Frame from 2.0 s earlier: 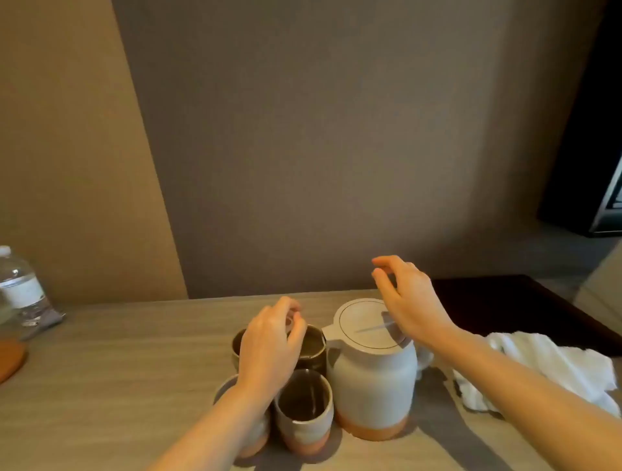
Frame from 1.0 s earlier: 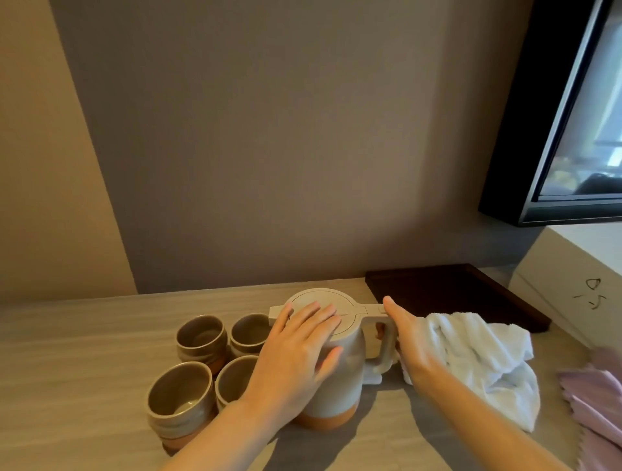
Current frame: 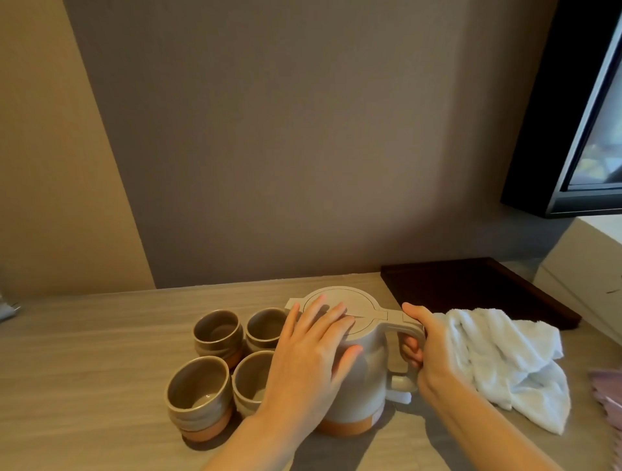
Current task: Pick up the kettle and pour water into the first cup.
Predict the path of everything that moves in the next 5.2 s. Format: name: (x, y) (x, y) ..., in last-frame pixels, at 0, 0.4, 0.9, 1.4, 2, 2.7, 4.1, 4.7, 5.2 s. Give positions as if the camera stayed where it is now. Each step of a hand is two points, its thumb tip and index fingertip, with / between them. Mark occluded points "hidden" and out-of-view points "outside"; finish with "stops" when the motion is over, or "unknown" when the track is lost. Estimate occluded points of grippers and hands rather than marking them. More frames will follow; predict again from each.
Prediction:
gray kettle with orange base: (348, 364) (357, 341) (372, 361) (390, 379) (395, 384) (368, 366) (365, 417) (376, 418) (379, 433)
ceramic cup with orange base: (253, 385) (253, 385) (253, 385) (253, 385) (275, 394) (251, 353) (245, 371) (259, 386) (262, 406)
left hand: (359, 343)/(357, 318) (371, 316)/(363, 274) (304, 333)/(296, 275) (285, 401)/(261, 361) (304, 405)/(265, 358) (286, 354)/(229, 287) (285, 391)/(242, 321) (300, 396)/(247, 333) (303, 412)/(247, 352)
right hand: (403, 306)/(406, 336) (425, 267)/(430, 302) (460, 266)/(458, 297) (473, 280)/(467, 312) (472, 286)/(467, 319) (456, 249)/(449, 285) (406, 272)/(412, 315) (407, 279)/(404, 309) (408, 296)/(403, 325)

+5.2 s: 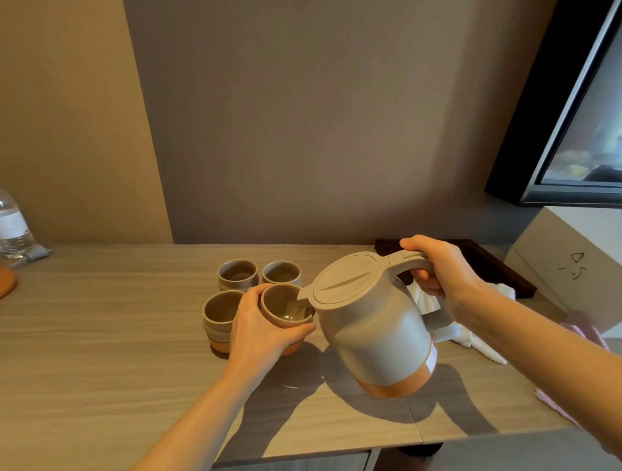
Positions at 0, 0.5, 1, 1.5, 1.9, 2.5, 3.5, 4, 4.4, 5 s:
gray kettle with orange base: (374, 325) (377, 334) (378, 338) (377, 337) (374, 336) (373, 336) (372, 337) (371, 336) (373, 335) (378, 333)
ceramic cup with orange base: (286, 317) (288, 327) (289, 332) (288, 335) (287, 335) (286, 336) (284, 337) (285, 336) (288, 332) (300, 312)
left hand: (315, 325)/(272, 282) (318, 337)/(276, 295) (318, 343)/(277, 301) (317, 345)/(277, 304) (316, 346)/(275, 305) (315, 346)/(274, 305) (314, 346)/(272, 306) (315, 345)/(273, 306) (317, 341)/(276, 303) (325, 318)/(283, 287)
right hand: (402, 240)/(396, 261) (399, 248)/(399, 272) (396, 251)/(394, 275) (392, 250)/(393, 277) (388, 249)/(391, 276) (387, 250)/(389, 276) (382, 248)/(387, 275) (382, 248)/(388, 277) (394, 251)/(394, 278) (425, 261)/(429, 292)

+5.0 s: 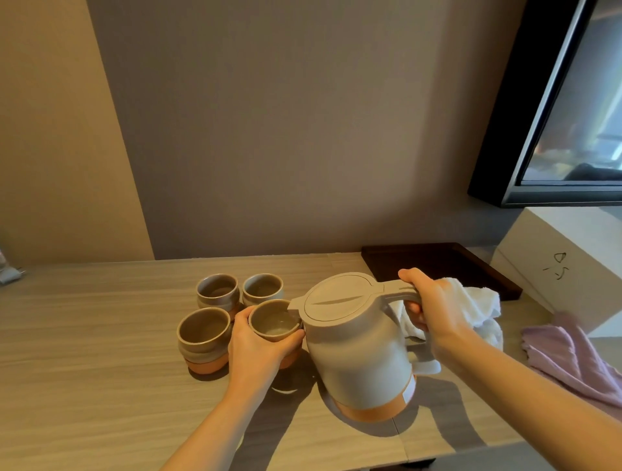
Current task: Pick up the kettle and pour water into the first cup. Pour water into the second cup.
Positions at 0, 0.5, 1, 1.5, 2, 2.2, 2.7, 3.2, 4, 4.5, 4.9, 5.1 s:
gray kettle with orange base: (357, 348) (358, 348) (357, 349) (354, 349) (354, 347) (353, 347) (349, 355) (354, 378) (345, 375) (340, 372) (336, 369) (336, 368)
ceramic cup with orange base: (275, 330) (271, 334) (272, 332) (256, 326) stops
ceramic cup with orange base: (205, 340) (205, 340) (205, 340) (205, 340) (207, 339) (206, 340) (224, 354) (251, 361) (251, 346) (247, 350) stops
left hand: (304, 333)/(261, 303) (297, 335)/(252, 310) (297, 334)/(241, 298) (231, 326)/(204, 299) (235, 346)/(193, 321) (235, 344)/(191, 323) (256, 362)/(208, 329) (283, 385)/(242, 334) (276, 378)/(244, 311) (270, 384)/(239, 314) stops
right hand: (402, 270)/(406, 303) (402, 272)/(398, 300) (401, 271)/(400, 302) (393, 270)/(392, 300) (396, 269)/(397, 299) (395, 267)/(394, 297) (386, 273)/(383, 303) (391, 285)/(392, 318) (367, 280)/(373, 316) (352, 275)/(360, 307) (344, 274)/(351, 306) (341, 273)/(350, 303)

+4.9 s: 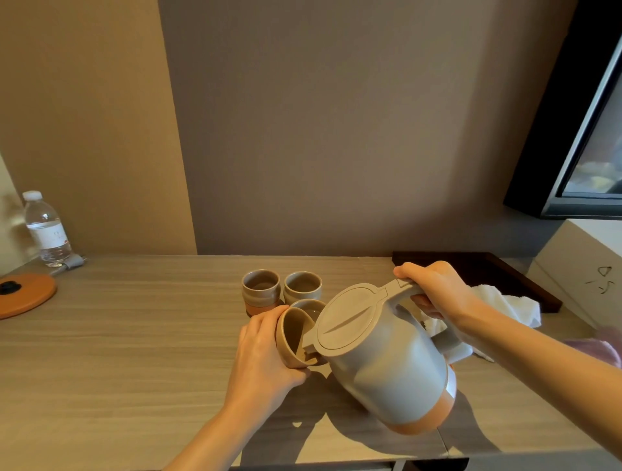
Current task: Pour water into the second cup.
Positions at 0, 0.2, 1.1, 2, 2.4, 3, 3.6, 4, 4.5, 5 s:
gray kettle with orange base: (385, 359) (384, 359) (381, 358) (379, 357) (377, 358) (377, 358) (374, 358) stops
ceramic cup with orange base: (294, 339) (293, 340) (289, 342) (286, 345) (285, 346) (285, 348) (282, 354) (281, 361) (278, 367) (277, 368)
left hand: (318, 370)/(292, 305) (317, 371)/(290, 305) (315, 371)/(285, 310) (314, 373)/(282, 314) (313, 374)/(280, 314) (313, 377)/(281, 317) (314, 385)/(279, 327) (315, 389)/(278, 337) (314, 395)/(272, 340) (313, 397)/(273, 346)
right hand: (393, 271)/(398, 302) (390, 271)/(398, 299) (385, 268)/(404, 297) (381, 267)/(401, 297) (379, 268)/(403, 294) (377, 268)/(402, 295) (371, 266)/(395, 296) (373, 272)/(400, 294) (364, 272)/(389, 297) (364, 270)/(389, 298)

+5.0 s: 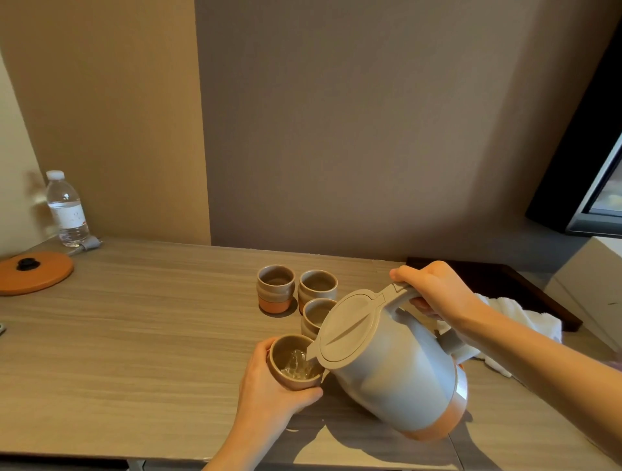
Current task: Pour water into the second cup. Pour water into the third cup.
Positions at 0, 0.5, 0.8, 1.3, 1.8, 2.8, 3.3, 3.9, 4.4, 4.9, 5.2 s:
gray kettle with orange base: (392, 365) (391, 366) (392, 365) (405, 367) (422, 368) (418, 358) (418, 356) (416, 357) (416, 355) (418, 350) (418, 350)
ceramic cup with orange base: (294, 366) (294, 368) (296, 366) (307, 361) (322, 358) (279, 327) (282, 321) stops
left hand: (329, 398)/(290, 343) (330, 400)/(288, 343) (331, 396)/(289, 340) (341, 389)/(301, 335) (351, 381)/(312, 326) (300, 341)/(264, 303) (305, 334)/(266, 300) (297, 304)/(254, 279) (332, 285)/(312, 256) (339, 299)/(315, 279) (335, 284)/(314, 259)
right hand: (390, 273)/(416, 305) (389, 273)/(410, 305) (392, 273)/(414, 304) (417, 276)/(439, 310) (452, 280)/(464, 315) (468, 284)/(473, 314) (472, 281)/(475, 312) (466, 282)/(467, 311) (466, 282)/(467, 309) (465, 281)/(479, 314) (465, 282)/(475, 314)

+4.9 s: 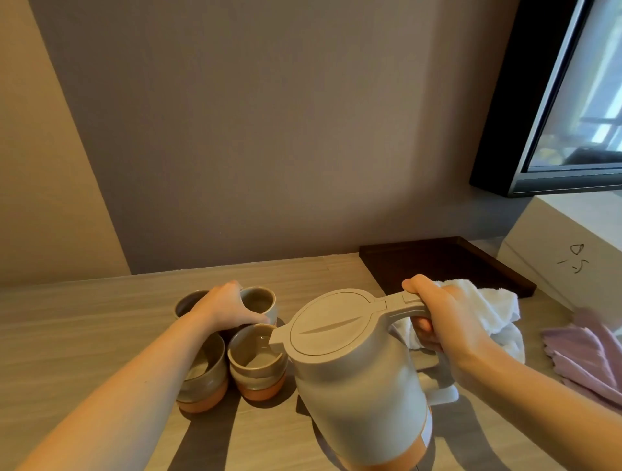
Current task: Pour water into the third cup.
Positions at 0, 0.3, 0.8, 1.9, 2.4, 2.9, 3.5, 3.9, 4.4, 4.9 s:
gray kettle with orange base: (358, 384) (358, 384) (353, 393) (352, 433) (346, 437) (335, 436) (324, 429) (314, 431) (309, 430) (310, 426)
ceramic cup with orange base: (256, 307) (249, 297) (221, 274) (217, 440) (219, 413) (213, 406) (205, 432) (200, 444) (194, 451) (196, 453)
left hand: (275, 320)/(249, 298) (268, 303)/(242, 275) (240, 263)/(197, 241) (255, 453)/(209, 387) (256, 449)/(215, 366) (249, 440)/(210, 356) (245, 455)/(203, 387) (240, 462)/(199, 395) (235, 470)/(192, 400) (237, 469)/(192, 402)
right hand: (404, 282)/(422, 327) (405, 283)/(417, 328) (394, 284)/(400, 326) (389, 304)/(400, 359) (371, 303)/(384, 358) (353, 302)/(378, 354) (325, 297)/(356, 337) (306, 293)/(337, 335) (293, 294)/(320, 331) (292, 293)/(318, 329)

